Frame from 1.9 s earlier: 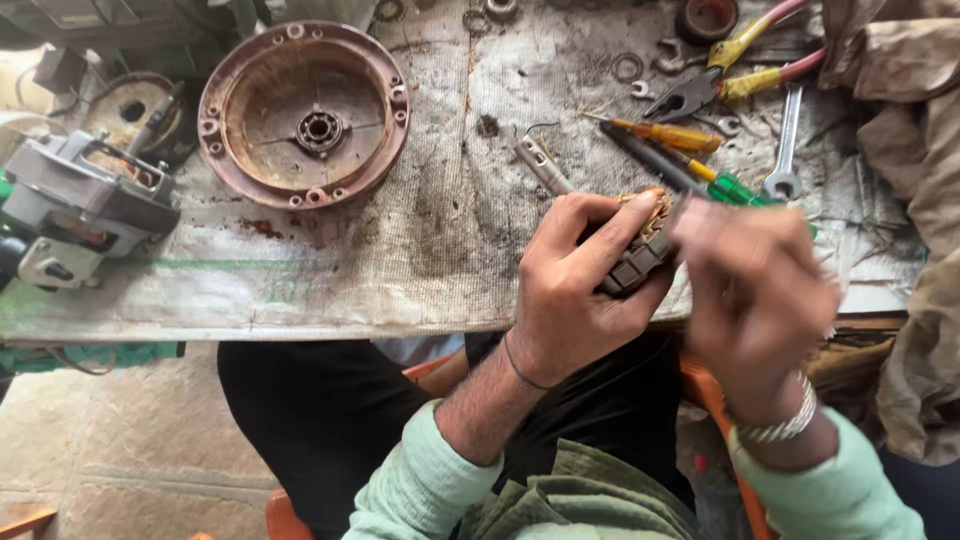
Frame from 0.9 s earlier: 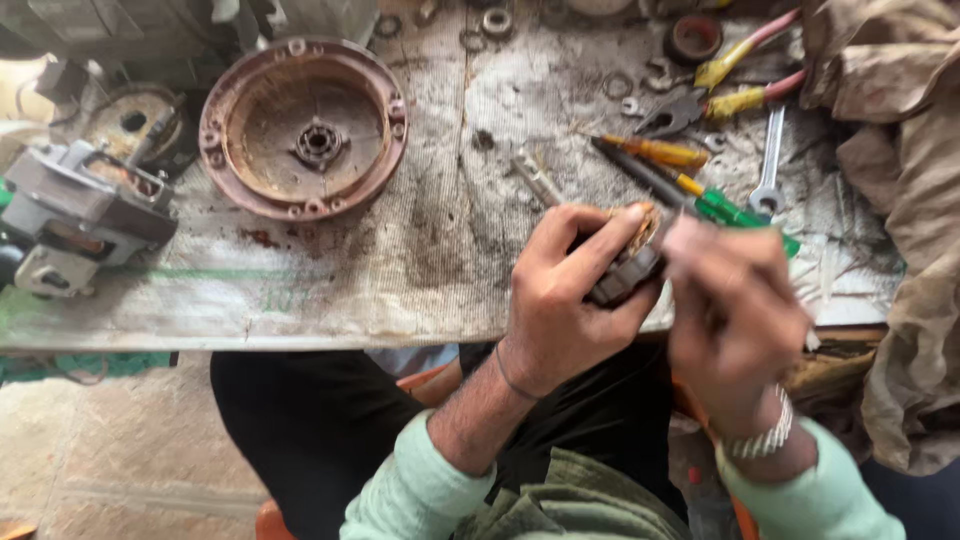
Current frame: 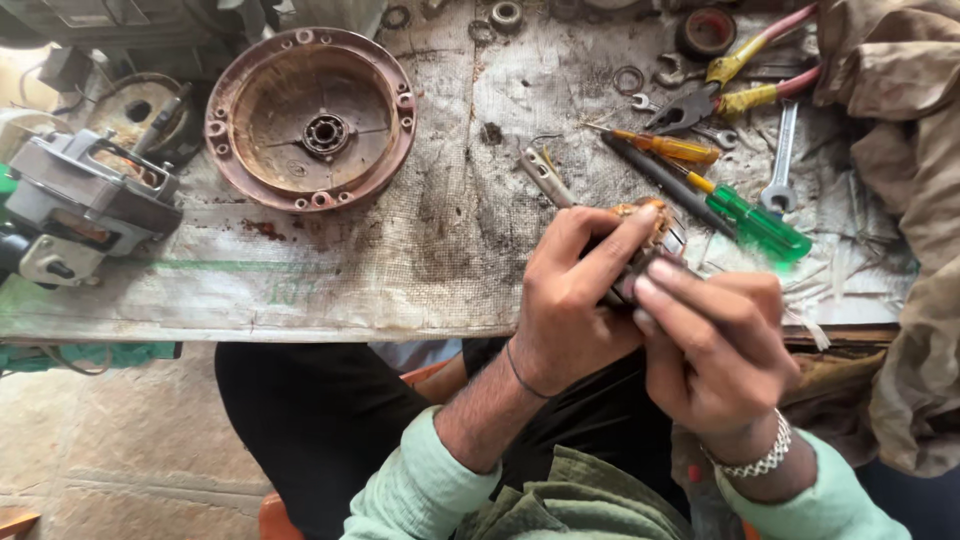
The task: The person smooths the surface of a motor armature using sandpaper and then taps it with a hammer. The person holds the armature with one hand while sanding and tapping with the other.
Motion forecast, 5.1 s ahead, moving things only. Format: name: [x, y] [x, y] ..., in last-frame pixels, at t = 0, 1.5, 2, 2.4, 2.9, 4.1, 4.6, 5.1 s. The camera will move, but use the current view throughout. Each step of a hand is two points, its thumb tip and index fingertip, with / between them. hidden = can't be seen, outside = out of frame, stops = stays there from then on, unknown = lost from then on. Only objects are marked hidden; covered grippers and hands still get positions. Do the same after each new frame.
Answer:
motor armature with copper windings and steel shaft: [636, 247] [642, 252] [641, 252] [639, 251] [634, 250] [635, 245] [613, 223] [608, 219]
folded dark red sandpaper: [645, 273] [686, 216] [684, 218] [688, 218] [671, 246] [675, 251] [727, 219] [749, 223]
left hand: [651, 292]/[653, 209] [662, 271]/[653, 206] [664, 271]/[652, 207] [661, 269]/[646, 203] [648, 271]/[648, 199] [659, 262]/[646, 199] [678, 249]/[600, 181] [646, 242]/[602, 172]
right hand: [659, 283]/[660, 270] [696, 235]/[693, 220] [699, 250]/[694, 239] [690, 235]/[684, 218] [686, 264]/[677, 250] [695, 268]/[692, 257] [756, 225]/[736, 218] [805, 209]/[763, 211]

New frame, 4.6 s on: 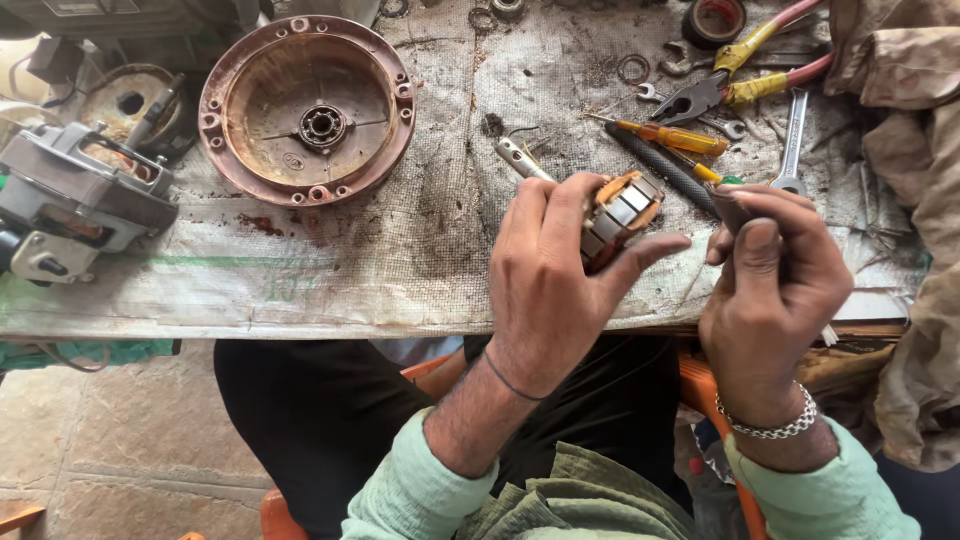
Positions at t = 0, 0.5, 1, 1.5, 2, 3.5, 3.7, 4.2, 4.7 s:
motor armature with copper windings and steel shaft: [615, 218] [609, 213] [628, 244] stops
folded dark red sandpaper: [732, 213] [754, 218] [678, 217] [647, 269] [640, 282] [739, 232] [740, 226] [733, 218] [741, 221]
left hand: [682, 244]/[601, 173] [649, 237]/[604, 164] [648, 262]/[631, 201] [646, 274]/[640, 212] [655, 278]/[645, 213] [656, 256]/[638, 205] [655, 253]/[635, 202] [661, 259]/[641, 207] [664, 257]/[641, 209]
right hand: [763, 220]/[741, 213] [813, 203]/[768, 205] [689, 234]/[689, 205] [660, 275]/[666, 254] [650, 286]/[659, 268] [806, 217]/[755, 219] [811, 211]/[753, 204] [764, 206]/[740, 197] [774, 212]/[749, 201]

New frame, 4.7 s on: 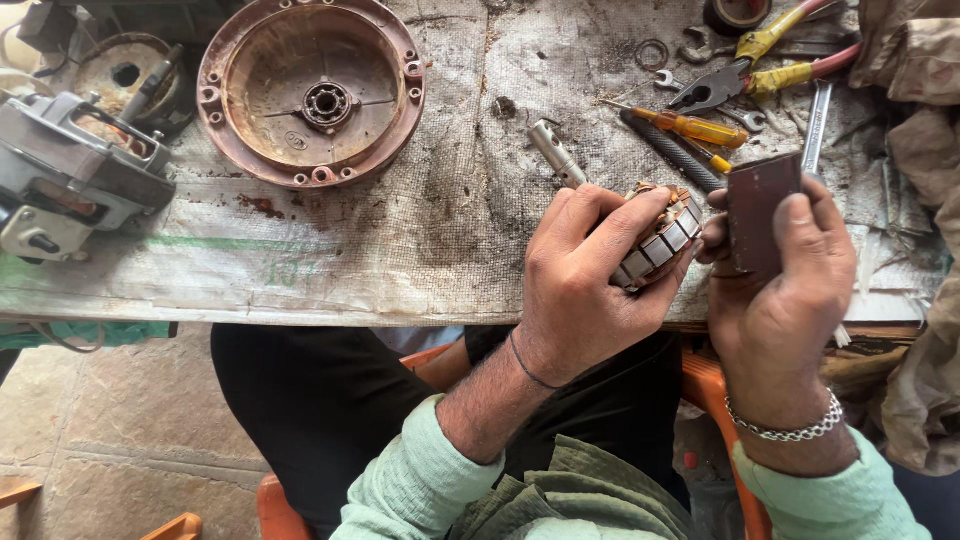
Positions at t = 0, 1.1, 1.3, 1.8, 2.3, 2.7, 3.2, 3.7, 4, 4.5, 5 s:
folded dark red sandpaper: [765, 212] [771, 212] [782, 231] [687, 242] [683, 257] [678, 252] [683, 249] [689, 245] [696, 235] [691, 251] [672, 277]
left hand: [687, 246]/[667, 195] [683, 250]/[663, 200] [684, 251]/[659, 204] [664, 265]/[650, 202] [675, 277]/[654, 204] [668, 273]/[655, 201] [668, 268]/[655, 203] [668, 275]/[653, 203] [670, 276]/[653, 202] [681, 274]/[658, 203] [685, 274]/[659, 198]
right hand: [801, 202]/[774, 191] [772, 210]/[794, 204] [777, 223]/[828, 229] [672, 263]/[683, 248] [646, 297]/[677, 260] [646, 277]/[671, 255] [687, 250]/[686, 241] [683, 255]/[681, 245] [698, 263]/[682, 257] [678, 263]/[674, 254] [682, 279]/[664, 276]

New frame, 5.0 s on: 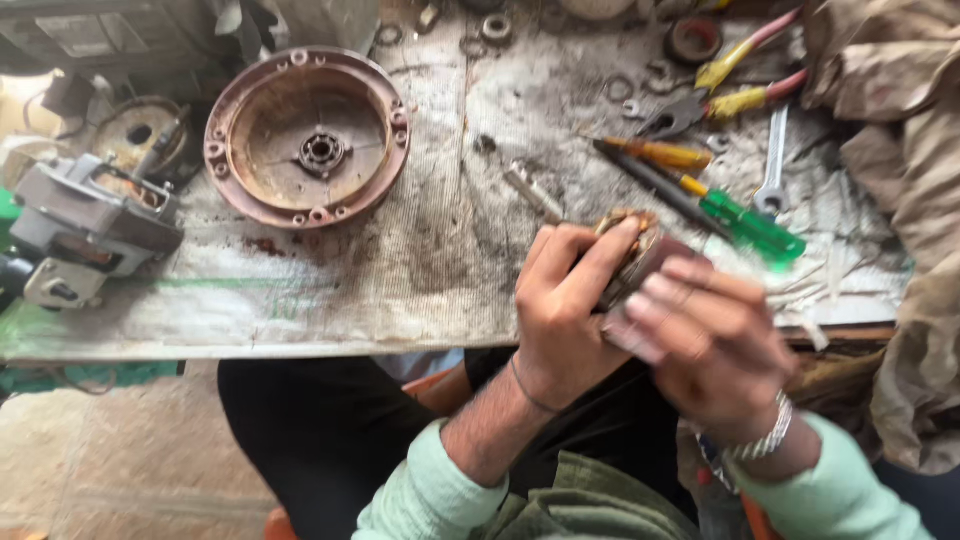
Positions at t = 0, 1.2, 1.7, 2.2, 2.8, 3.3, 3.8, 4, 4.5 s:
motor armature with copper windings and steel shaft: [619, 258] [620, 257] [625, 251] [624, 254] [628, 244] [630, 233] [642, 225] stops
folded dark red sandpaper: [653, 294] [658, 287] [658, 295] [671, 271] [689, 234] [685, 244] [675, 277] [672, 278] [684, 278]
left hand: [664, 290]/[632, 220] [652, 295]/[623, 243] [664, 292]/[626, 240] [646, 287]/[623, 255] [640, 276]/[625, 228] [674, 270]/[634, 216] [695, 278]/[642, 214] [691, 275]/[646, 212] [674, 259]/[647, 207]
right hand: [663, 295]/[645, 293] [645, 283]/[651, 274] [673, 277]/[655, 271] [696, 271]/[672, 259] [684, 260]/[666, 252] [665, 268]/[672, 243] [670, 284]/[677, 264] [677, 282]/[675, 257] [691, 279]/[678, 271]

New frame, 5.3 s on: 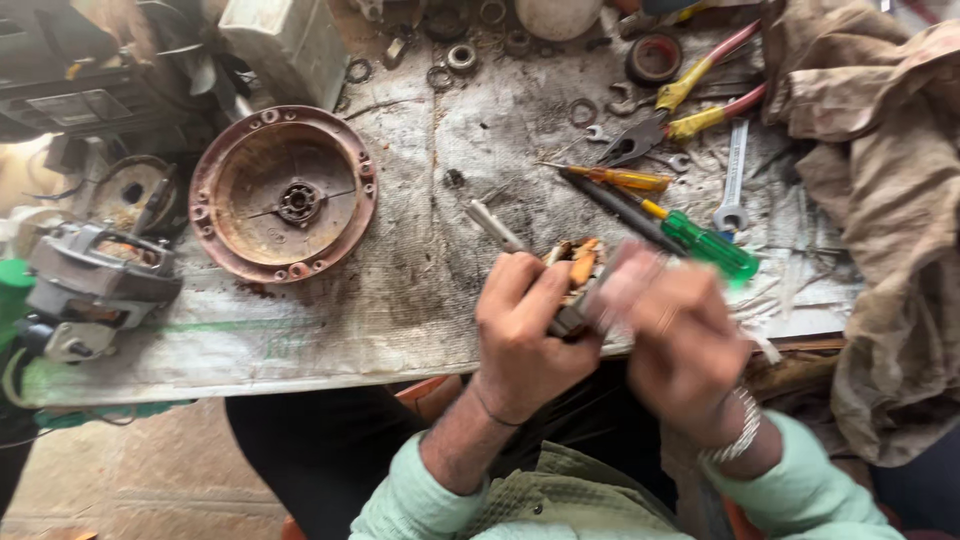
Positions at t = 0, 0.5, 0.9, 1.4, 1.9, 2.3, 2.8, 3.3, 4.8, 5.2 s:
motor armature with copper windings and steel shaft: [576, 280] [571, 265] [573, 264] [571, 262] [577, 259] [581, 264] [586, 267] [578, 267] [583, 271] [570, 270]
folded dark red sandpaper: [621, 285] [611, 267] [624, 253] [622, 265] [615, 277] [627, 256] [640, 243] [612, 289] [623, 286] [684, 239]
left hand: [610, 311]/[576, 268] [593, 285]/[568, 244] [590, 284]/[567, 245] [610, 294]/[571, 249] [615, 298]/[575, 247] [600, 284]/[578, 240] [607, 297]/[579, 241] [603, 303]/[577, 253] [609, 298]/[584, 258] [593, 298]/[565, 241]
right hand: [626, 303]/[610, 289] [622, 281]/[602, 266] [619, 279]/[598, 281] [620, 290]/[600, 277] [621, 280]/[600, 266] [633, 273]/[619, 258] [634, 250]/[630, 231] [630, 279]/[605, 264] [649, 275]/[627, 268] [679, 240]/[675, 229]

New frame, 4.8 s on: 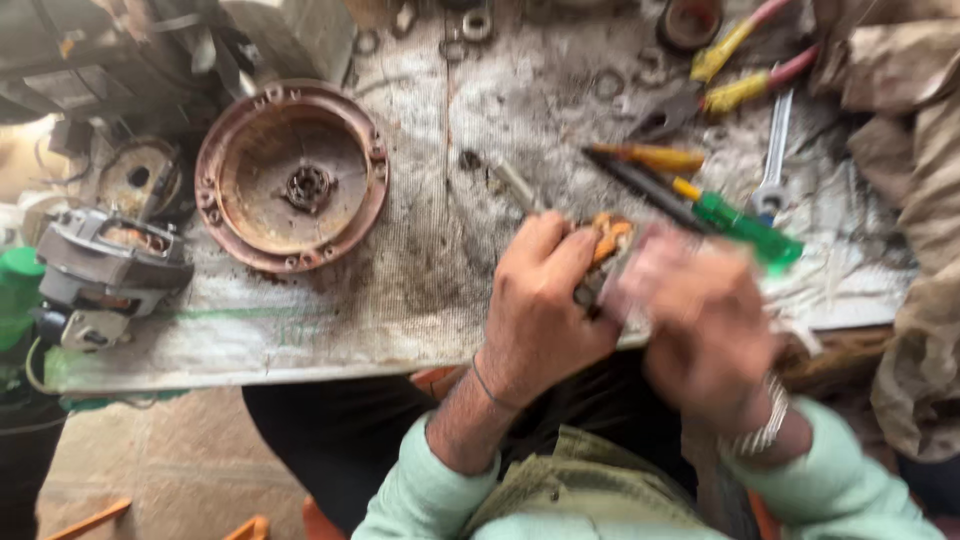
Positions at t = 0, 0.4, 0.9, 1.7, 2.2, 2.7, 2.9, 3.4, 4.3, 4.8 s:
motor armature with copper windings and steel shaft: [598, 256] [585, 256] [553, 243] [547, 241] [553, 239] [572, 215] [575, 213] [577, 205] [596, 231] [579, 266]
folded dark red sandpaper: [642, 273] [709, 222] [704, 220] [702, 221] [700, 223] [697, 227] [697, 228] [699, 225] [730, 228] [674, 261]
left hand: [626, 285]/[600, 243] [609, 286]/[580, 225] [564, 274]/[535, 211] [520, 287]/[520, 193] [528, 284]/[517, 215] [578, 267]/[537, 208] [579, 258]/[541, 198] [576, 270]/[542, 168] [542, 265]/[567, 195] [585, 286]/[534, 210]
right hand: [671, 261]/[647, 254] [703, 223]/[699, 211] [708, 219]/[701, 216] [712, 226]/[707, 214] [711, 226]/[707, 212] [710, 226]/[705, 212] [710, 227]/[705, 213] [703, 226]/[699, 213] [731, 231]/[729, 220] [657, 253]/[667, 242]

